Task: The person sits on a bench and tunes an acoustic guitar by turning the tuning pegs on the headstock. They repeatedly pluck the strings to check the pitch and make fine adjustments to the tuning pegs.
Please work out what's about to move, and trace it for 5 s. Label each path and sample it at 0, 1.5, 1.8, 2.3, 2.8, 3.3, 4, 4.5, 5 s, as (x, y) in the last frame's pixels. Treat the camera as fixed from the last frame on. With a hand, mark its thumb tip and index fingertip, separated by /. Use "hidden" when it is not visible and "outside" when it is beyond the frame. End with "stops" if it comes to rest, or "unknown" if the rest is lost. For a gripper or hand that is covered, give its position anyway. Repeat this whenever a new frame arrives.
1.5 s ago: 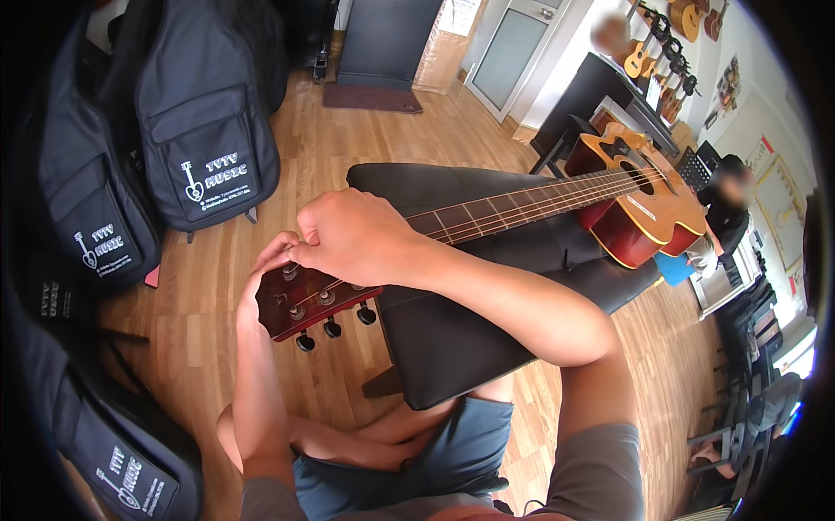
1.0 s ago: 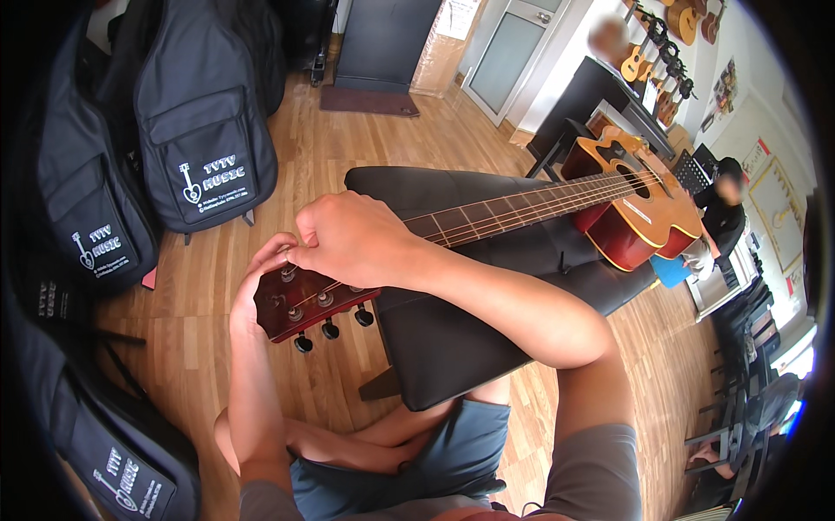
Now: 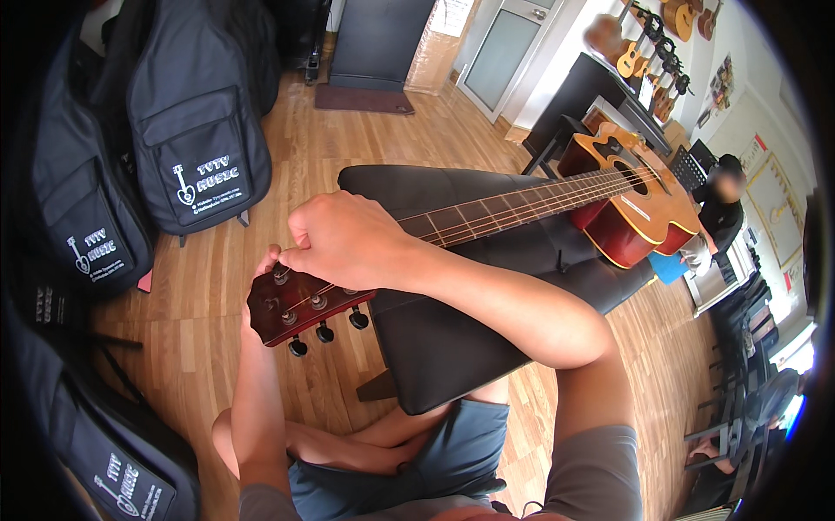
acoustic guitar: (556, 197) (566, 193) (564, 191) (502, 219) (497, 218) (494, 219) (558, 193) stops
left hand: (271, 256)/(287, 249) (266, 259)/(277, 241) (262, 256)/(276, 234) (276, 267)/(286, 243) (288, 250)/(297, 236) (280, 261)/(291, 236) (244, 257)/(274, 235) (247, 255)/(272, 237) (217, 237)/(228, 227)
right hand: (289, 259)/(315, 254) (282, 264)/(307, 254) (292, 256)/(312, 249) (295, 258)/(327, 250) (298, 254)/(342, 243) (295, 258)/(334, 246) (286, 265)/(306, 253) (287, 263)/(301, 252) (289, 260)/(297, 247)

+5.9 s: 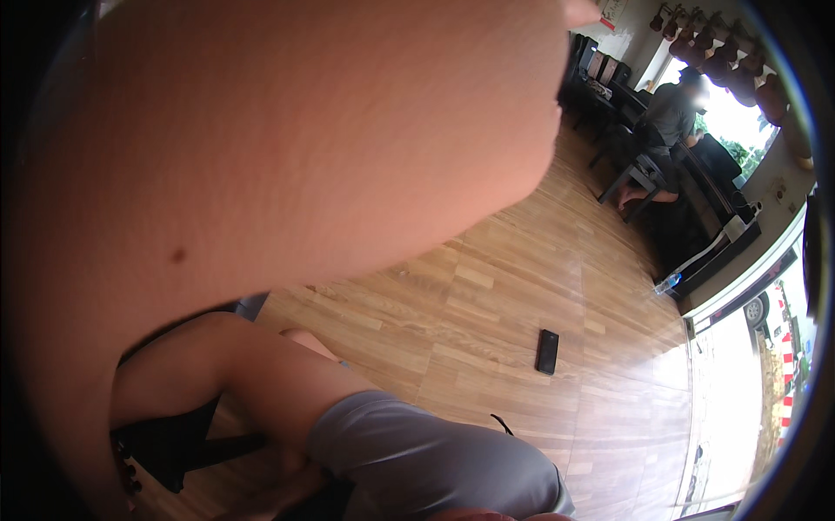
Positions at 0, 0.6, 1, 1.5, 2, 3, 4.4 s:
acoustic guitar: (177, 162) (184, 147) (181, 156) (204, 131) (191, 141) (109, 292) (89, 329)
left hand: (475, 178)/(506, 102) (196, 307)/(226, 228) (111, 304)/(129, 242) unknown
right hand: (104, 446)/(96, 437) (101, 441)/(95, 434) (102, 441)/(95, 428) (97, 436)/(89, 423) (104, 439)/(94, 424) stops

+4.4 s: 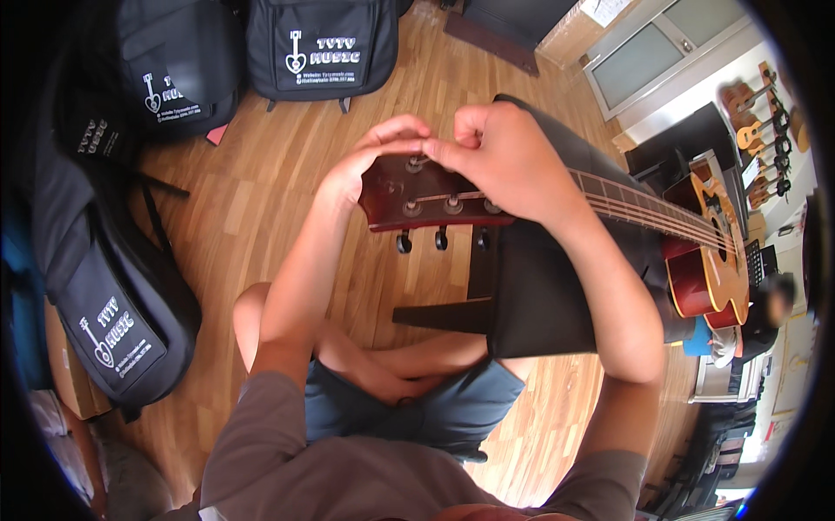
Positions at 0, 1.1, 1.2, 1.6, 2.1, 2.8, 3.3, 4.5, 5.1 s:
acoustic guitar: (639, 208) (644, 209) (642, 209) (642, 208) (643, 210) (642, 209) (643, 210) (656, 214) (662, 217)
left hand: (416, 143)/(424, 135) (396, 157)/(408, 142) (402, 153)/(413, 138) (399, 150)/(407, 134) (409, 150)/(416, 135) (401, 157)/(410, 140) (397, 148)/(404, 143) (404, 143)/(410, 136) (410, 148)/(418, 141)
right hand: (434, 152)/(467, 157) (432, 150)/(464, 159) (434, 151)/(464, 159) (434, 153)/(461, 158) (432, 151)/(454, 153) (433, 152)/(464, 159) (431, 152)/(459, 157) (425, 150)/(454, 157) (424, 152)/(450, 156)

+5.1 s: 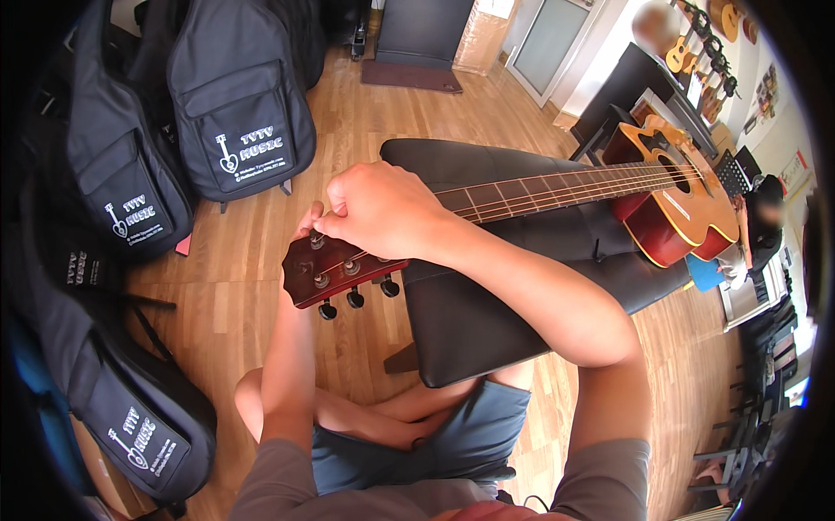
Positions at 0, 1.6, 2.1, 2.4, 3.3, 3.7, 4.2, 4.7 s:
acoustic guitar: (583, 186) (586, 187) (586, 186) (585, 187) (586, 186) (564, 191) (552, 191) (536, 198)
right hand: (324, 226)/(350, 220) (324, 226)/(347, 219) (323, 225)/(347, 219) (321, 226)/(347, 220) (325, 225)/(350, 217) (331, 224)/(353, 221) (332, 222)/(360, 216) (326, 224)/(369, 215)

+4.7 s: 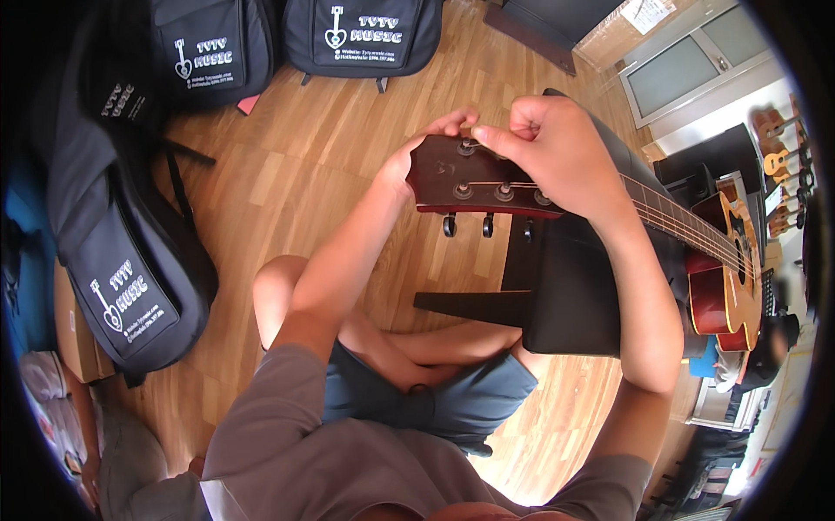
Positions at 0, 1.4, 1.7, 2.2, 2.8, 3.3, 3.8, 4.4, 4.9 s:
acoustic guitar: (672, 220) (659, 220) (660, 215) (677, 221) (682, 224) (694, 230) (703, 234) stops
left hand: (454, 124)/(469, 118) (449, 128)/(474, 112) (453, 120)/(464, 124) (451, 118)/(459, 111) (456, 126)/(463, 114) (448, 122)/(457, 105) (451, 129)/(458, 117) (458, 122)/(463, 112) (465, 131)/(470, 124)
right hand: (484, 135)/(528, 149) (488, 131)/(548, 148) (487, 134)/(538, 152) (486, 133)/(518, 147) (481, 134)/(528, 154) (475, 132)/(504, 142) stops

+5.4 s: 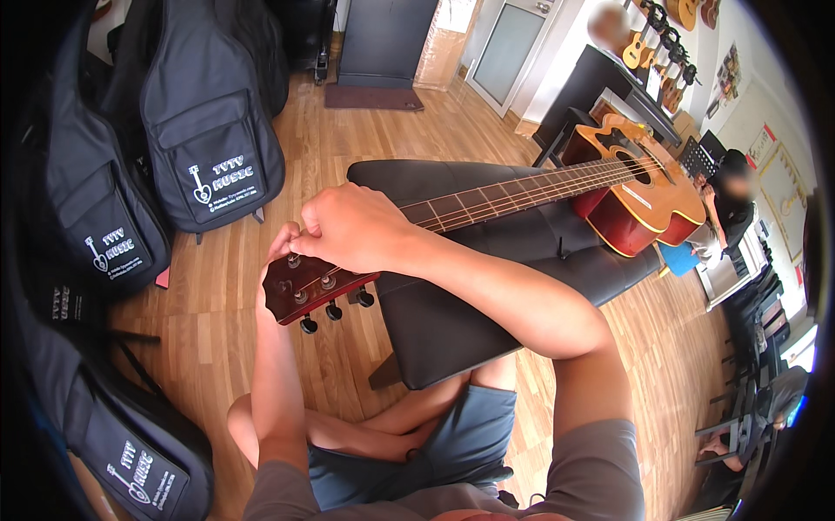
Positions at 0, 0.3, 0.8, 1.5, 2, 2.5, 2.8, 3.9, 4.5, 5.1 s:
acoustic guitar: (555, 185) (554, 184) (550, 186) (554, 183) (533, 184) (483, 208) (493, 204) stops
right hand: (296, 247)/(322, 239) (296, 247)/(320, 239) (298, 246)/(326, 242) (297, 248)/(314, 241) (290, 251)/(311, 241) (304, 248)/(347, 238) stops

